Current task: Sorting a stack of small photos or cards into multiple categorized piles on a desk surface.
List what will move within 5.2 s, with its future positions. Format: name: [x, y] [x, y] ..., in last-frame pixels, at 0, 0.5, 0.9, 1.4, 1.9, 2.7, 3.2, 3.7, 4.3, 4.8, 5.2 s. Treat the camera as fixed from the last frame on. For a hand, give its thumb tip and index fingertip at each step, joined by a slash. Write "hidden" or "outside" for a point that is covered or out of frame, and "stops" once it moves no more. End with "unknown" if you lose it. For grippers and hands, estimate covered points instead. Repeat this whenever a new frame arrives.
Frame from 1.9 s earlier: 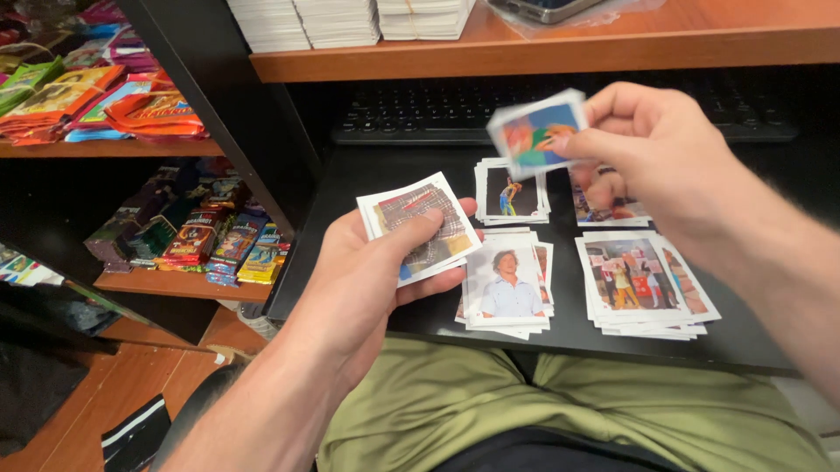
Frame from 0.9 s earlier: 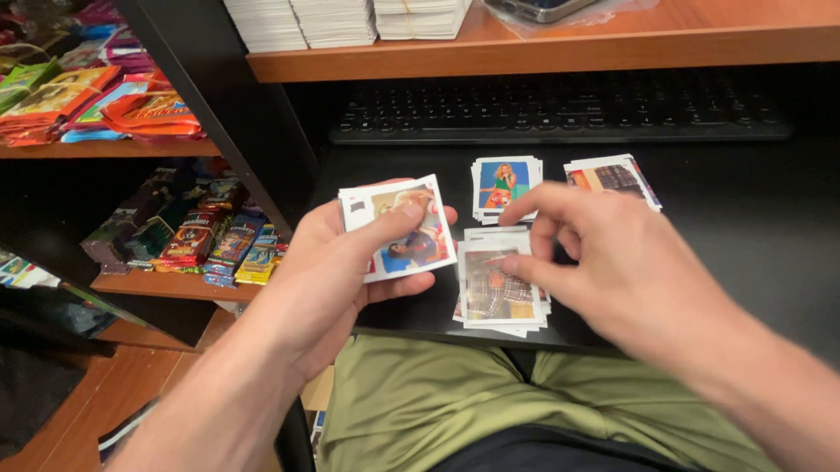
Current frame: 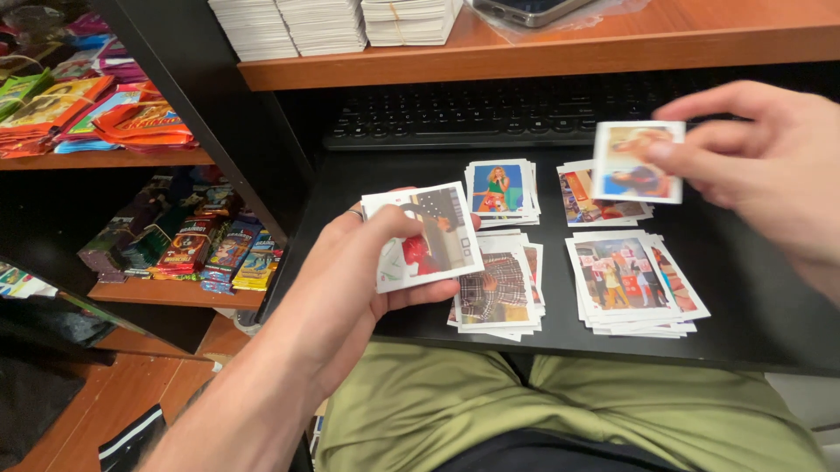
small handful of photo cards: [417, 237] [406, 221] [384, 231] [375, 224] [371, 225] [454, 233] [461, 235] [439, 232] [412, 216] [429, 221] [425, 217]
photo card of blonde and dark-haired pair: [638, 161] [496, 189] [496, 189] hidden hidden hidden hidden hidden hidden hidden hidden
photo card with red and dotted black outfits: [433, 233] [448, 201] [513, 139] [498, 178] [498, 178] [498, 178] [498, 178] [498, 178] hidden hidden hidden
white card with green Resiste logo: [390, 260] [386, 219] [385, 229] [404, 203] [511, 147] [602, 196] hidden hidden hidden hidden hidden
photo card of group in white tops: hidden hidden hidden [355, 245] [374, 222] [498, 220] [595, 193] [599, 205] [599, 205] [599, 205] hidden
blue and white swirl photo card: hidden hidden hidden hidden hidden [432, 228] [470, 232] [592, 138] [542, 168] [496, 195] [496, 195]
blue and pink photo card: hidden hidden hidden hidden hidden hidden [417, 226] [451, 229] [465, 193] [606, 158] [595, 177]
photo card with red and dotted black outfits: hidden hidden hidden hidden hidden hidden hidden [396, 219] [397, 216] [443, 217] [466, 205]
left hand: [419, 223]/[439, 219] [427, 202]/[418, 180] [412, 207]/[386, 188] [395, 201]/[400, 196] [400, 201]/[407, 194] [494, 224]/[489, 213] [484, 218]/[499, 212] [469, 213]/[483, 205] [440, 199]/[449, 190] [446, 215]/[449, 216] [462, 202]/[468, 203]
right hand: [646, 149]/[654, 121] [511, 141]/[530, 135] [536, 158]/[562, 136] [480, 152]/[517, 142] [527, 167]/[521, 156] [568, 155]/[572, 163] [585, 181]/[601, 153] [604, 143]/[622, 137] [471, 197]/[490, 183] [606, 148]/[600, 129] [482, 224]/[516, 220]

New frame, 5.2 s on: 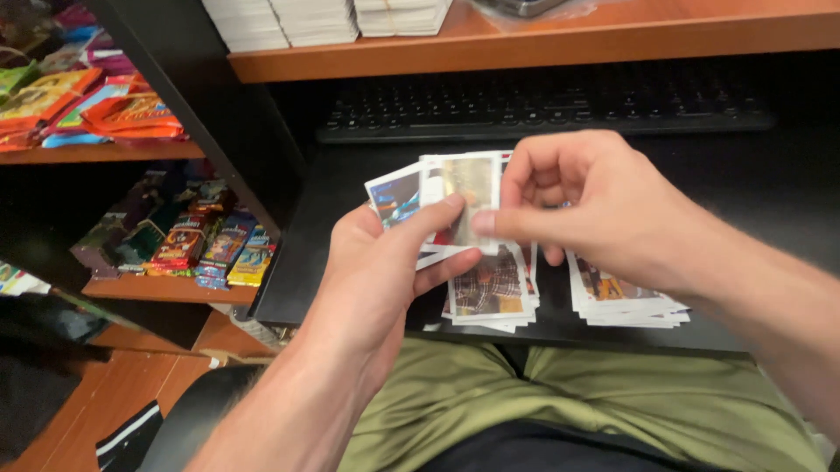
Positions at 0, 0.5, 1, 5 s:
small handful of photo cards: [420, 212] [405, 211] [396, 211] hidden
blue and pink photo card: [595, 159] [580, 171] stops
photo card with red and dotted black outfits: [462, 201] [532, 119] [492, 187] hidden
dark photo card with yellow glow: [399, 201] [412, 209] [432, 202] hidden
dark photo card of person in blue top: hidden hidden [376, 209] [490, 182]
left hand: [458, 198]/[464, 199] [419, 191]/[439, 185] [424, 196]/[431, 186] unknown
right hand: [478, 219]/[512, 215] [535, 146]/[548, 134] [456, 141]/[480, 153] unknown

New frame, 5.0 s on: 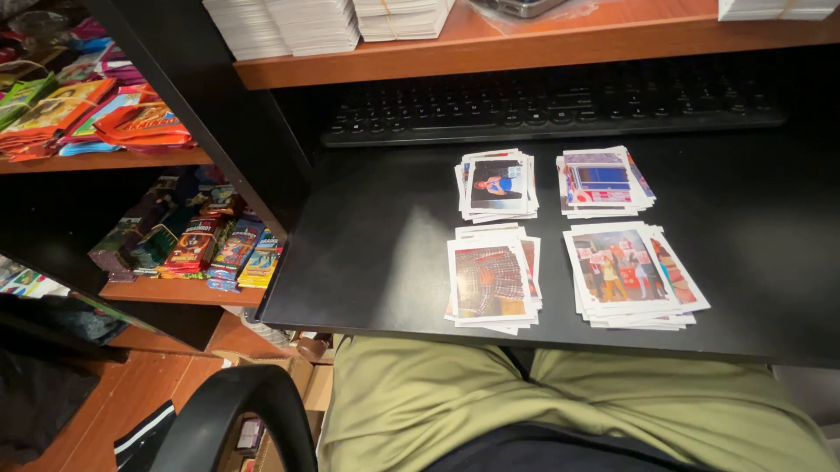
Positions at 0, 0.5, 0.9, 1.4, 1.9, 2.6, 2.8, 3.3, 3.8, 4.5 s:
tall rubber-banded stack of cards: hidden hidden [303, 150] [326, 241] [320, 256] stops
short rubber-banded stack of cards: hidden hidden hidden [409, 177] [402, 180] [386, 188] stops
teal photo card of two red-haired women: hidden hidden [275, 89] [318, 211] [315, 214] [336, 216] [344, 215] [403, 201] [561, 176] [483, 164]
green photo card of woman on grass: hidden hidden hidden hidden hidden [297, 221] [297, 221] [342, 222] [364, 238] [363, 243]

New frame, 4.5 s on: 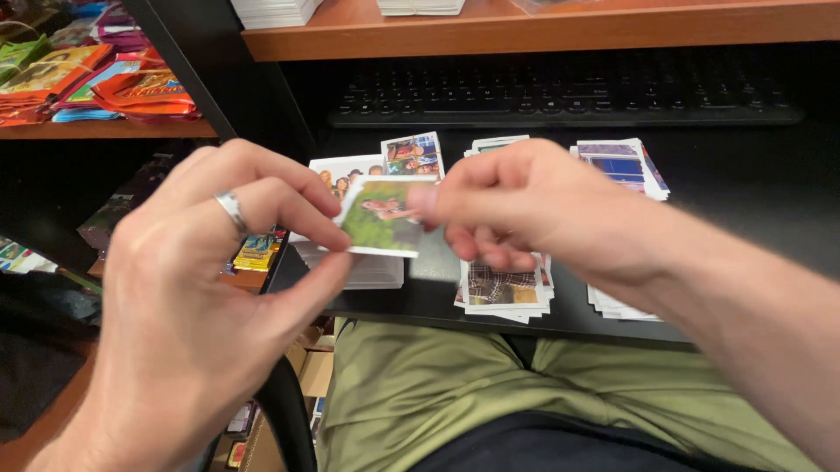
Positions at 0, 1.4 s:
tall rubber-banded stack of cards: [352, 229] [310, 203]
green photo card of woman on grass: [383, 215] [508, 154]
left hand: [339, 239]/[337, 252] [273, 157]/[364, 176]
right hand: [407, 205]/[430, 239] [303, 275]/[309, 125]

